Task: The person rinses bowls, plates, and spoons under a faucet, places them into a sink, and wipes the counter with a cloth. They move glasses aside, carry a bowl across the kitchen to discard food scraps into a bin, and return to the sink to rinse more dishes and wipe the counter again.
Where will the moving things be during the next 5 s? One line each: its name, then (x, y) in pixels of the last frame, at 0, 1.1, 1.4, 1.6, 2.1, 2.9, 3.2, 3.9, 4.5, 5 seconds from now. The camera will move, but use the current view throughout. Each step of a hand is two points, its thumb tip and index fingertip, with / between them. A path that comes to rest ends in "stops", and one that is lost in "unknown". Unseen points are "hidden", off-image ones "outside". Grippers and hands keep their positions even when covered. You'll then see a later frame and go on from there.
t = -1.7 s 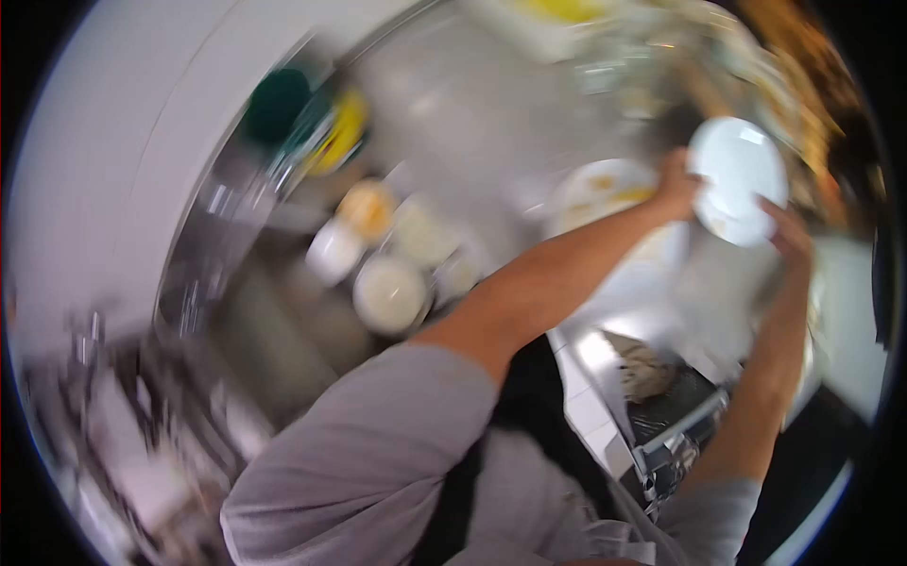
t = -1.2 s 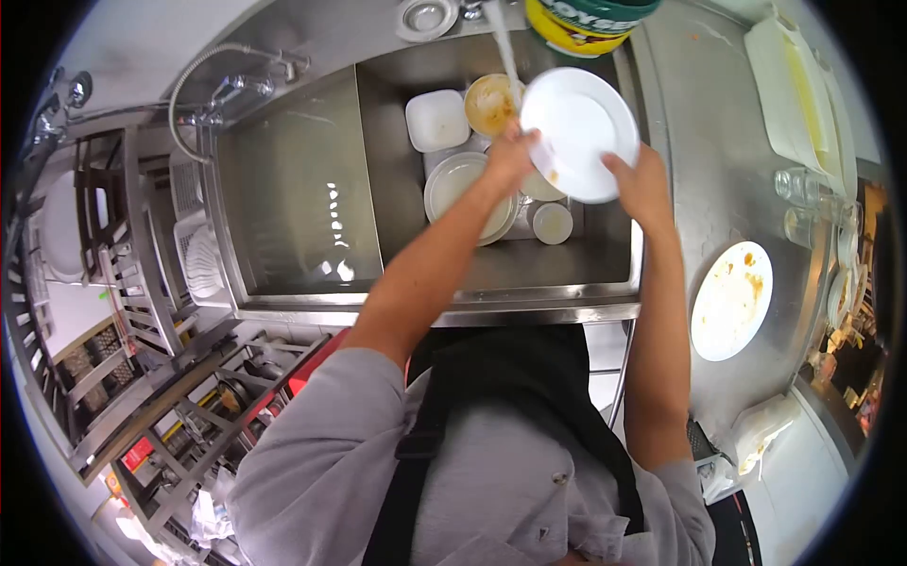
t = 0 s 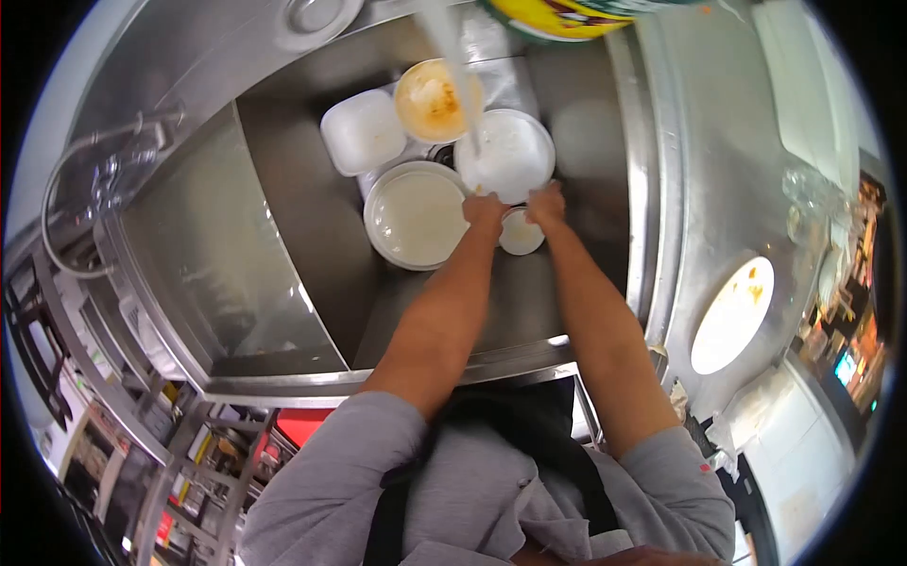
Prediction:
stacked square white bowls: hidden (831, 276) (826, 275) (819, 286) (798, 363) (777, 423) (778, 413) (784, 418) (784, 402) (790, 409)
left hand: (501, 209)/(489, 205) (461, 197)/(459, 192) (689, 243)/(684, 235) (774, 316)/(768, 308) (812, 370)/(804, 346) (782, 429)/(785, 420) (783, 417)/(787, 409) (789, 420)/(797, 410) (788, 414)/(792, 408) (792, 421)/(792, 416)
right hand: (533, 191)/(550, 188) (829, 294)/(822, 285) (824, 292)/(820, 286) (816, 310)/(814, 302) (793, 389)/(786, 380) (783, 439)/(783, 433) (770, 438)/(770, 434) (786, 426)/(785, 423) (783, 432)/(783, 430) (769, 421)/(767, 421)

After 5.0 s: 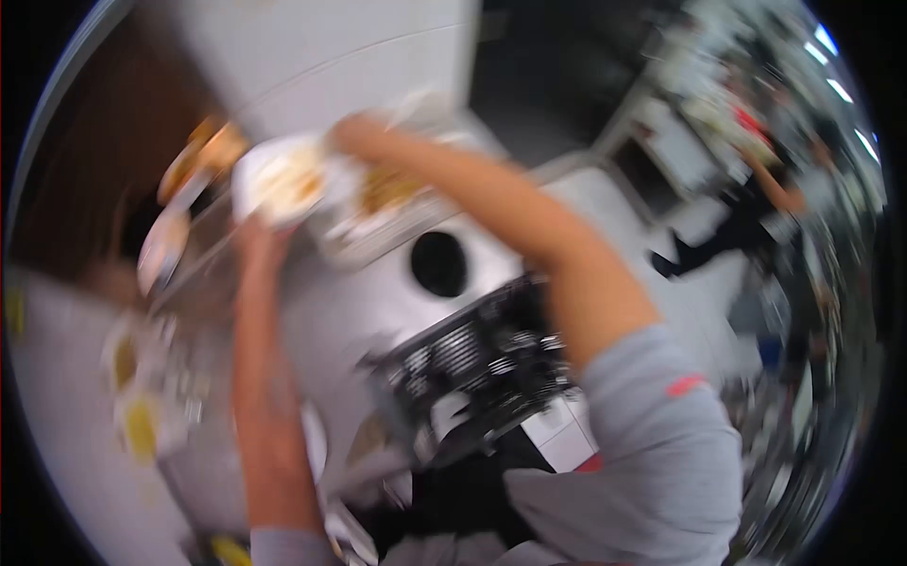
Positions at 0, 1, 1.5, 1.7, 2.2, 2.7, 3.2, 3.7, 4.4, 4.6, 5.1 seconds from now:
stacked square white bowls: (283, 181) (316, 560) outside outside outside stops
white plate with cutlery: (164, 248) (164, 248) (164, 248) (164, 248) (164, 248) (164, 248) (164, 248) (164, 248) (165, 252) (173, 255) (188, 265)
left hand: (268, 198)/(275, 185) outside outside outside outside outside/(315, 565) (294, 564)/(290, 558) outside (244, 509)/(248, 506) (194, 432)/(205, 432) (183, 321)/(185, 314)
right hand: (341, 159)/(347, 158) (304, 560)/(304, 552) outside outside/(318, 564) (299, 552)/(306, 561) (310, 564)/(311, 564) (246, 529)/(242, 528) (184, 252)/(187, 256) (181, 248)/(182, 249) (188, 250)/(190, 251) (208, 266)/(211, 267)

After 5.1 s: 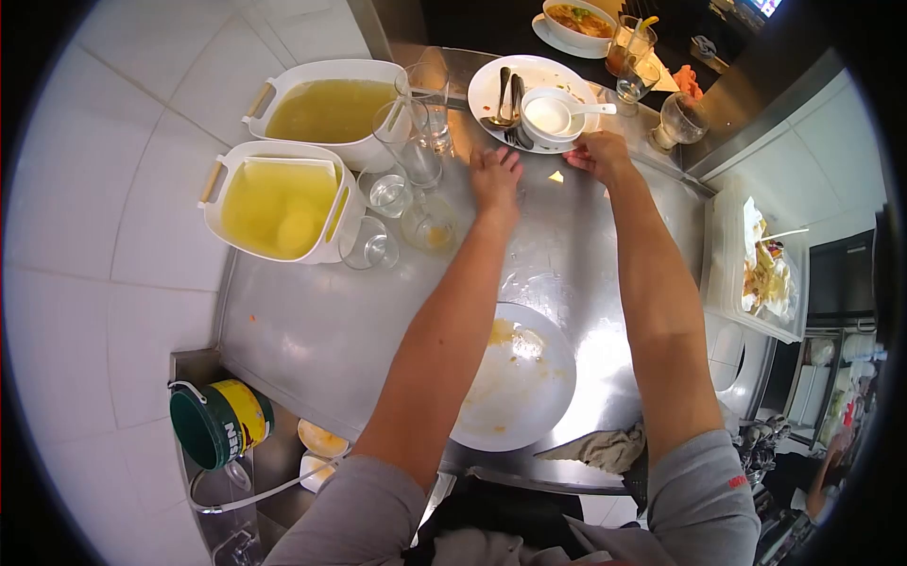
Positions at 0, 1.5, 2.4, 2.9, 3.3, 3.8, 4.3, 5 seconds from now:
white plate with cutlery: (533, 103) (564, 212) stops
small white sauce cup: (548, 115) hidden (589, 261) (595, 284) (538, 297) (395, 374) (235, 321) hidden
white soup spoon: (582, 109) (623, 248) (629, 241) (658, 276) (577, 323) (445, 383) (320, 376) (270, 196)
left hand: (491, 152)/(489, 144) (572, 280)/(571, 269) (623, 295)/(599, 274) (624, 320)/(620, 304) (545, 342)/(546, 318) (371, 398)/(388, 390) (220, 327)/(228, 315) (251, 223)/(256, 215)
right hand: (574, 139)/(572, 141) (651, 261)/(647, 261) (615, 256)/(618, 252) (634, 278)/(607, 292) (554, 300)/(560, 292) (459, 388)/(428, 379) (333, 371)/(331, 377) (283, 190)/(281, 182)

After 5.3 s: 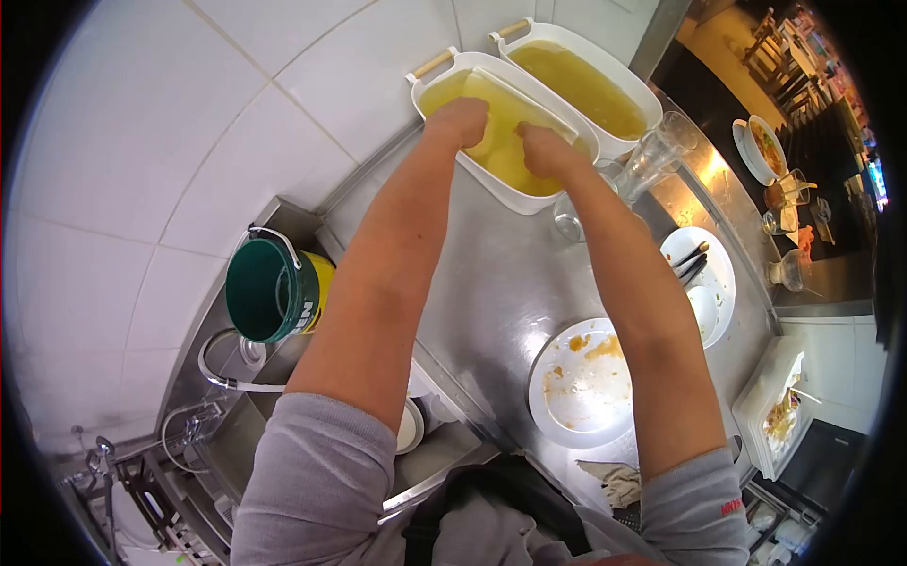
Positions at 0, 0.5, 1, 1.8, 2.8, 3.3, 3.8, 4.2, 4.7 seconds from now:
small round white bowl: (700, 311) (698, 314) (696, 316) (570, 337) (315, 387) (427, 411) (454, 401) (447, 408) (447, 408)
large sauce-stained white plate: (591, 383) (591, 383) (591, 383) (591, 383) (591, 383) (591, 383) (630, 361) (605, 348) (451, 381)
left hand: (471, 125)/(478, 120) (475, 108)/(471, 110) (545, 216)/(543, 219) (547, 345)/(548, 318) (315, 381)/(307, 366) (416, 408)/(417, 394) (445, 408)/(441, 401) (341, 364)/(347, 361) (325, 381)/(351, 378)
right hand: (529, 151)/(523, 142) (573, 120)/(556, 109) (710, 305)/(712, 295) (576, 340)/(567, 324) (326, 390)/(306, 377) (376, 412)/(370, 398) (646, 397)/(661, 401) (632, 388)/(632, 389) (474, 395)/(484, 378)

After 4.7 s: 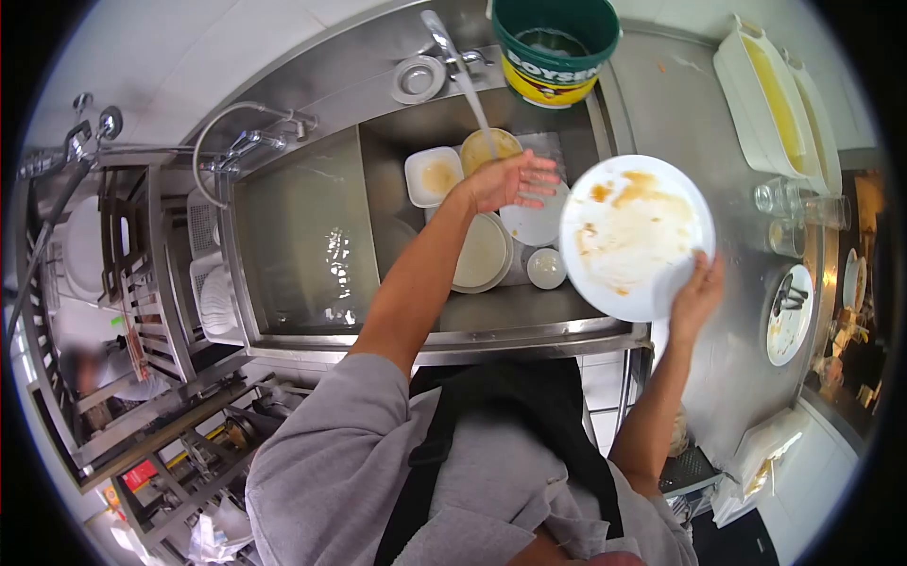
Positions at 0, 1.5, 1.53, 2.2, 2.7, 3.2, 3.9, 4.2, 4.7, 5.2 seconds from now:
large sauce-stained white plate: (636, 238) (552, 226) (551, 226) (556, 222) (559, 224) (556, 239) (566, 250) (563, 245) (552, 227) (557, 242)
left hand: (531, 150)/(553, 168) (440, 238)/(437, 229) (440, 238)/(438, 229) (442, 236)/(442, 227) (443, 233)/(444, 227) (516, 206)/(506, 197) (508, 208)/(501, 202) (513, 208)/(502, 200) (490, 179)/(489, 177) (516, 204)/(513, 200)
right hand: (704, 255)/(704, 248) (562, 202)/(572, 200) (562, 202)/(572, 199) (566, 201)/(576, 200) (572, 204)/(582, 201) (575, 222)/(577, 223) (592, 239)/(592, 238) (588, 230)/(588, 233) (572, 216)/(576, 217) (580, 228)/(580, 230)

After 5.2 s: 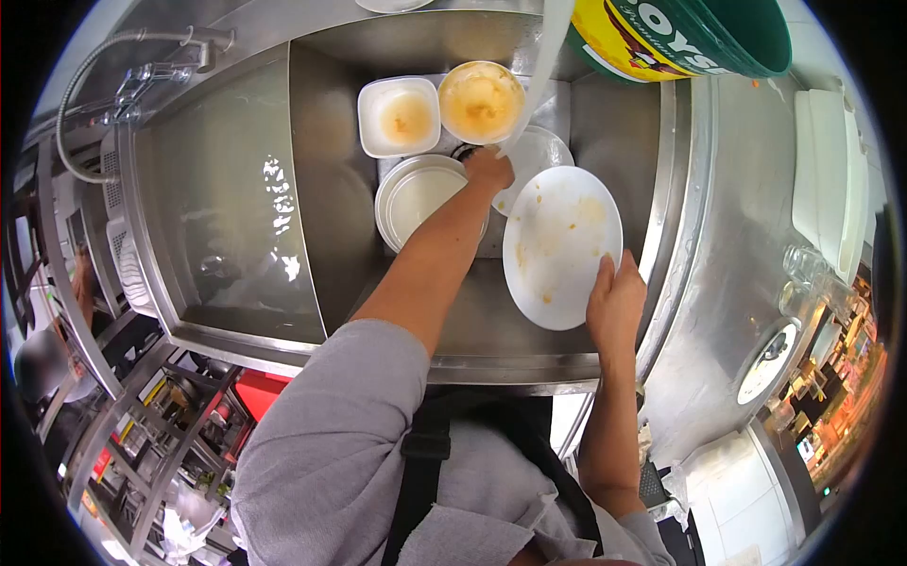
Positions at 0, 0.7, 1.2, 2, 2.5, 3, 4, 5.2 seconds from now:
small round white plate: (533, 161) (533, 161) (533, 161) (533, 161) (533, 161) (533, 161) (532, 169) (466, 207)
large sauce-stained white plate: (563, 248) (573, 272) (579, 279) (589, 278) (605, 288) (594, 295) (590, 271) (581, 159)
round orange-stained bowl: (480, 102) (480, 102) (480, 102) (484, 104) (522, 114) (394, 111) (399, 116) (399, 116)
left hand: (503, 165)/(498, 158) (500, 161)/(498, 162) (494, 164)/(489, 165) (472, 128)/(470, 120) (513, 145)/(524, 143) (401, 147)/(390, 135) (510, 160)/(500, 148) (433, 206)/(421, 186)
right hand: (612, 259)/(608, 256) (629, 291)/(626, 287) (633, 307)/(627, 306) (649, 307)/(641, 303) (669, 322)/(662, 306) (657, 327)/(650, 315) (639, 300)/(633, 290) (619, 160)/(619, 153)

